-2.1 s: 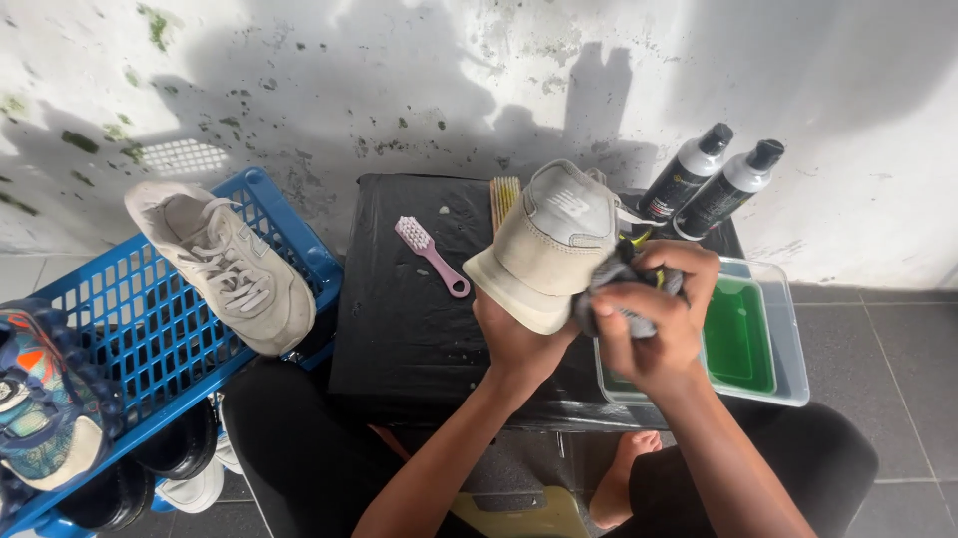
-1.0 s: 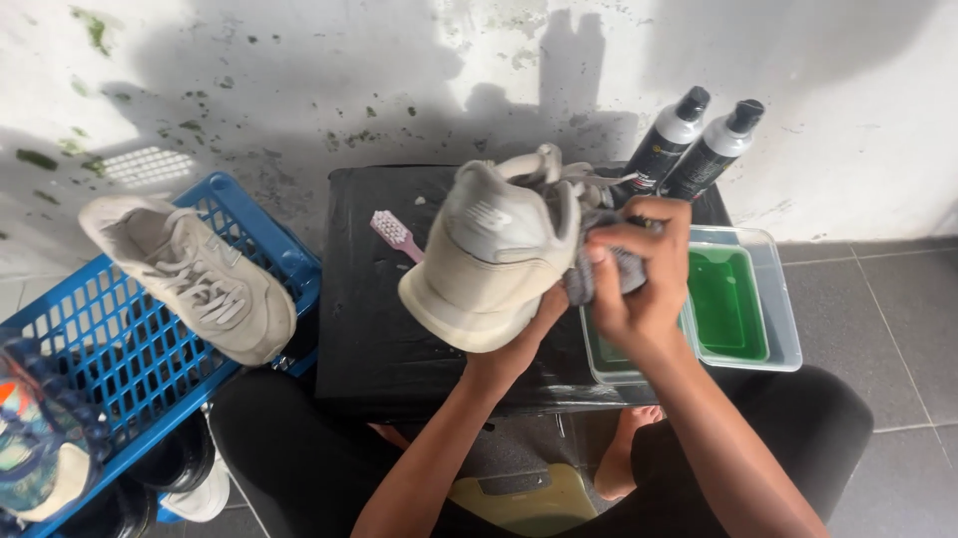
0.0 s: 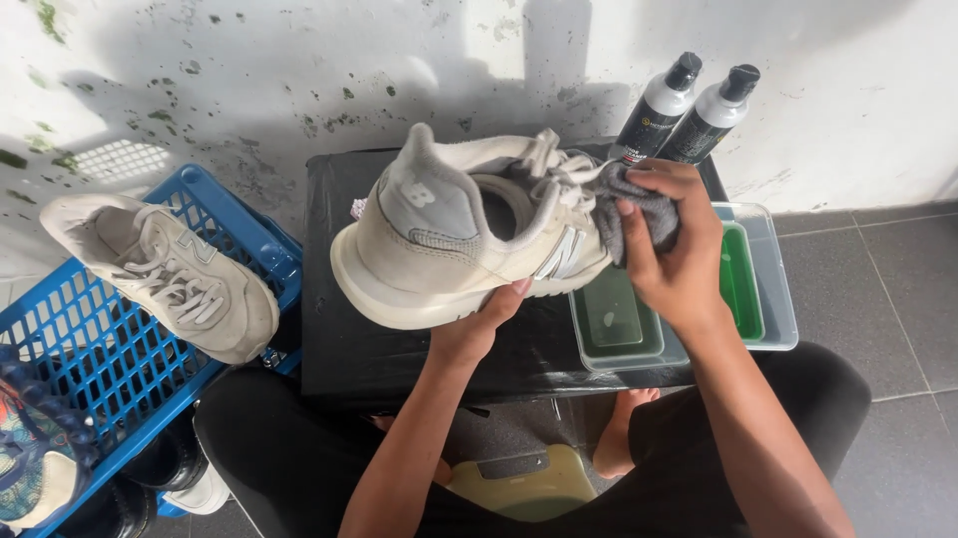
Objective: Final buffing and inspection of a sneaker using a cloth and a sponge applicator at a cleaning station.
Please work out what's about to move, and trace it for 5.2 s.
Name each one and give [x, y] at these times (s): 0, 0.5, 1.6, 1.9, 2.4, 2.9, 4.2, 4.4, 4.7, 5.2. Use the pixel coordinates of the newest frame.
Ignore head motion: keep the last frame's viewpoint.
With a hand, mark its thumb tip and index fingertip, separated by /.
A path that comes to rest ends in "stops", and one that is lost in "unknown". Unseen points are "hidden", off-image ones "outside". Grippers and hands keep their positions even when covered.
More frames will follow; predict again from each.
beige New Balance sneaker: [472, 227] [477, 226] [504, 207] [566, 226] [570, 253] [508, 225] [468, 265] [468, 275] [484, 271] [489, 256]
gray and yellow cloth: [635, 212] [653, 214] [642, 274] [675, 264] [682, 284] [706, 199] [657, 208] [621, 247] [669, 208] [659, 204]
left hand: [534, 295]/[500, 230] [541, 301]/[509, 241] [531, 271]/[434, 207] [556, 271]/[488, 216] [474, 244]/[507, 228] [527, 264]/[516, 228] [559, 274]/[538, 228] [568, 271]/[522, 216] [577, 279]/[528, 224] [574, 256]/[524, 206]
right hand: [631, 199]/[639, 177] [633, 204]/[659, 182] [614, 270]/[645, 231] [636, 267]/[668, 166] [644, 296]/[649, 227] [761, 199]/[719, 138] [637, 188]/[646, 183] [592, 236]/[620, 211] [647, 190]/[662, 165] [647, 179]/[655, 167]

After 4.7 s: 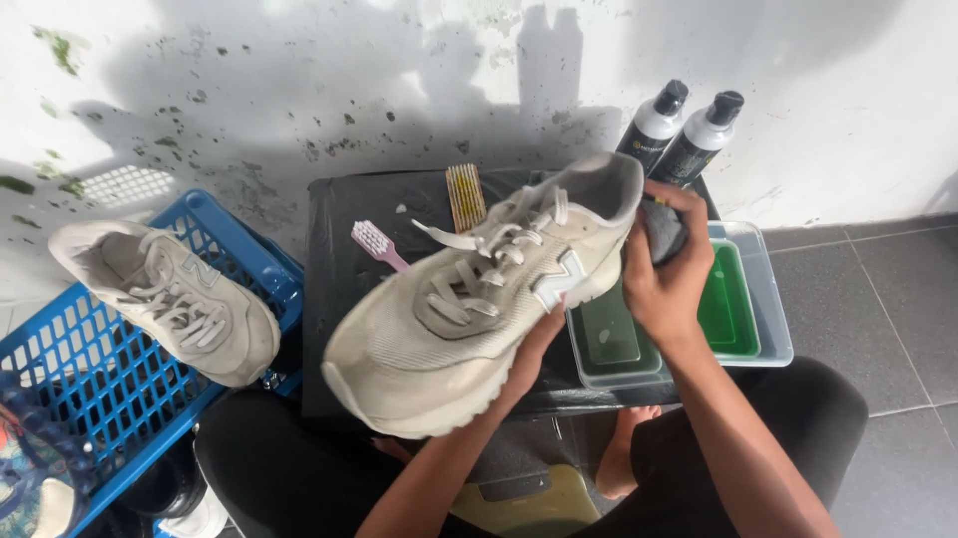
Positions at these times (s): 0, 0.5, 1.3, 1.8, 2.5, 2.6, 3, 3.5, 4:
beige New Balance sneaker: [482, 291] [486, 276] [470, 269] [471, 267] [460, 272] [459, 270] [469, 262] [469, 200] [487, 309]
gray and yellow cloth: [659, 230] [649, 227] [648, 236] [662, 238] [654, 247] [616, 269] [681, 226] [585, 278] [593, 207]
left hand: [572, 298]/[524, 245] [569, 276]/[520, 227] [564, 278]/[534, 268] [560, 256]/[513, 258] [553, 302]/[526, 286] [556, 304]/[526, 285] [552, 296]/[519, 279] [491, 255]/[390, 197] [467, 285]/[491, 245]
right hand: [637, 212]/[651, 189] [637, 203]/[644, 192] [629, 210]/[646, 201] [641, 214]/[655, 201] [627, 228]/[648, 213] [583, 260]/[596, 252] [660, 202]/[677, 190] [546, 300]/[623, 250] [591, 217]/[616, 170]

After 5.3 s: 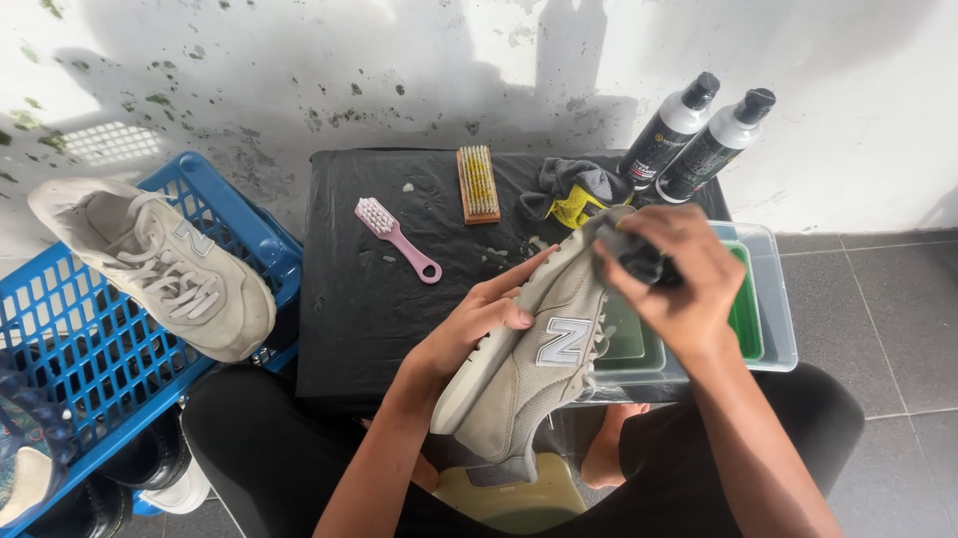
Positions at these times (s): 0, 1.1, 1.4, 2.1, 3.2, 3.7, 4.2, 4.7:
beige New Balance sneaker: [536, 347] [540, 346] [527, 357] [544, 352] [550, 324] [551, 348] [554, 343] [539, 332]
gray and yellow cloth: [635, 251] [660, 249] [583, 309] [671, 245] [621, 274] [669, 252] [671, 252] [608, 294]
left hand: [530, 315]/[559, 240] [529, 326]/[563, 260] [525, 327]/[563, 255] [532, 334]/[572, 273] [531, 265]/[582, 276] [543, 289]/[578, 310] [549, 288]/[581, 306] [545, 283]/[589, 301]
right hand: [593, 253]/[623, 224] [617, 245]/[679, 247] [575, 340]/[586, 295] [639, 241]/[689, 232] [595, 270]/[598, 249] [629, 248]/[686, 205] [637, 242]/[668, 218] [575, 291]/[603, 269]

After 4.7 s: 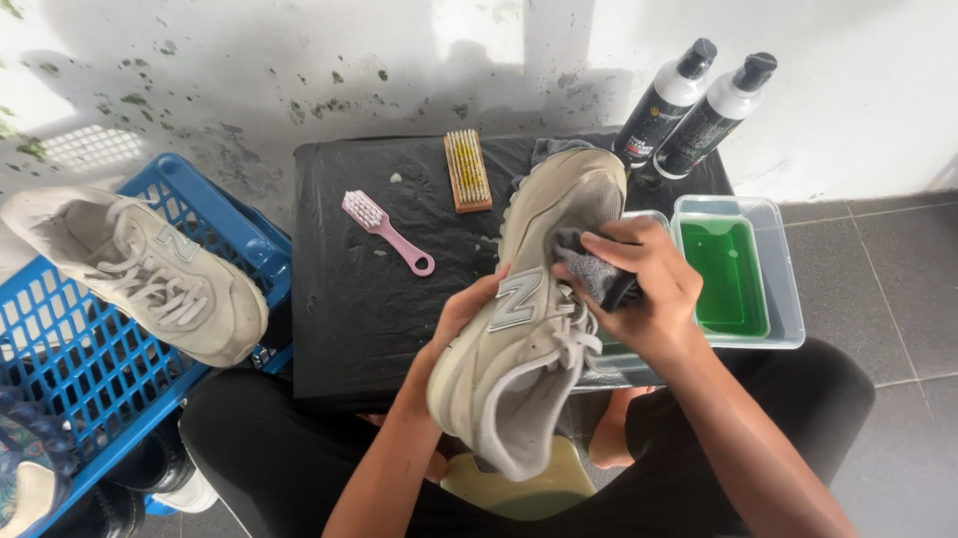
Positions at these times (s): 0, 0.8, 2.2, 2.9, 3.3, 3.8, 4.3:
beige New Balance sneaker: [524, 311] [518, 301] [502, 287] [502, 245] [413, 222] [434, 230] [434, 240]
gray and yellow cloth: [594, 269] [594, 259] [645, 211] [702, 231] [678, 194] [599, 208] [595, 217]
left hand: [527, 260]/[574, 276] [507, 259]/[552, 268] [523, 275]/[566, 284] [534, 323]/[541, 324] [438, 248]/[400, 218] [472, 248]/[410, 219] [472, 253]/[407, 224]
right hand: [561, 267]/[588, 243] [555, 258]/[587, 235] [642, 191]/[633, 173] [640, 206]/[589, 179] [603, 192]/[627, 164] [604, 205]/[602, 166] [603, 223]/[581, 190]

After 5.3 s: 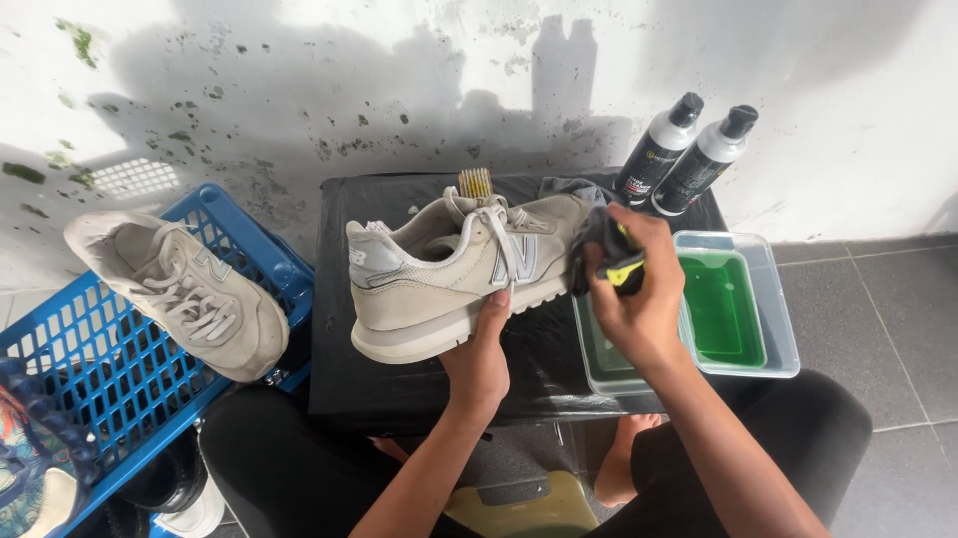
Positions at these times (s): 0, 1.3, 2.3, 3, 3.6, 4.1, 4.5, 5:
beige New Balance sneaker: [467, 272] [484, 294] [472, 269] [631, 231] [599, 244] [543, 315] [526, 339] [527, 351]
gray and yellow cloth: [606, 251] [597, 313] [678, 258] [784, 228] [705, 235] [613, 287] [632, 242] [583, 294]
left hand: [518, 286]/[463, 262] [542, 321]/[508, 289] [484, 326]/[461, 289] [483, 308]/[459, 236] [561, 324]/[511, 254] [555, 349]/[541, 246] [497, 346]/[528, 274] [534, 350]/[545, 276]
right hand: [598, 246]/[616, 208] [572, 312]/[584, 275] [683, 223]/[683, 198] [686, 247]/[721, 197] [606, 256]/[712, 196] [668, 259]/[610, 203] [612, 260]/[682, 174] [546, 318]/[600, 258]

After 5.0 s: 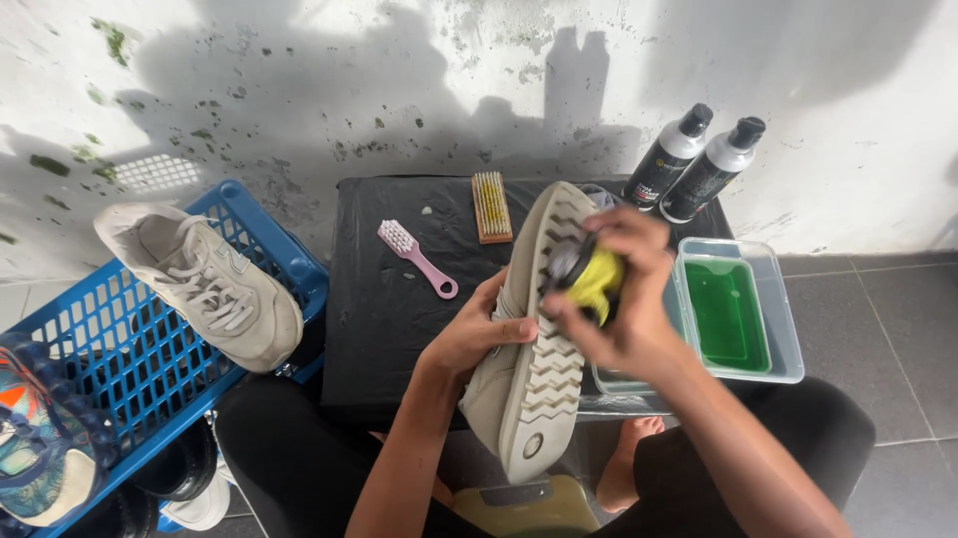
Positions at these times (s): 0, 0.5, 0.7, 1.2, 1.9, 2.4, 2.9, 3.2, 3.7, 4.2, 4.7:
beige New Balance sneaker: [531, 336] [529, 343] [550, 353] [561, 354] [547, 348] stops
gray and yellow cloth: [587, 278] [596, 283] [650, 243] [642, 233] [586, 310] [581, 293] [641, 232] [625, 264] [655, 268] [659, 240] [591, 304]
left hand: [538, 335]/[550, 266] [547, 350]/[564, 276] [571, 364]/[586, 272] [571, 365]/[576, 241] [539, 312]/[549, 247] [547, 320]/[559, 250] [528, 323]/[545, 259] [519, 316]/[554, 277] [509, 304]/[547, 258] [526, 321]/[554, 265] [529, 299]/[553, 253]
right hand: [550, 301]/[603, 244] [560, 302]/[569, 269] [632, 226]/[631, 207] [619, 220]/[624, 204] [548, 319]/[564, 290] [545, 301]/[564, 271] [604, 224]/[629, 214] [600, 262]/[613, 239] [632, 254]/[643, 238] [630, 232]/[645, 219] [582, 332]/[557, 308]

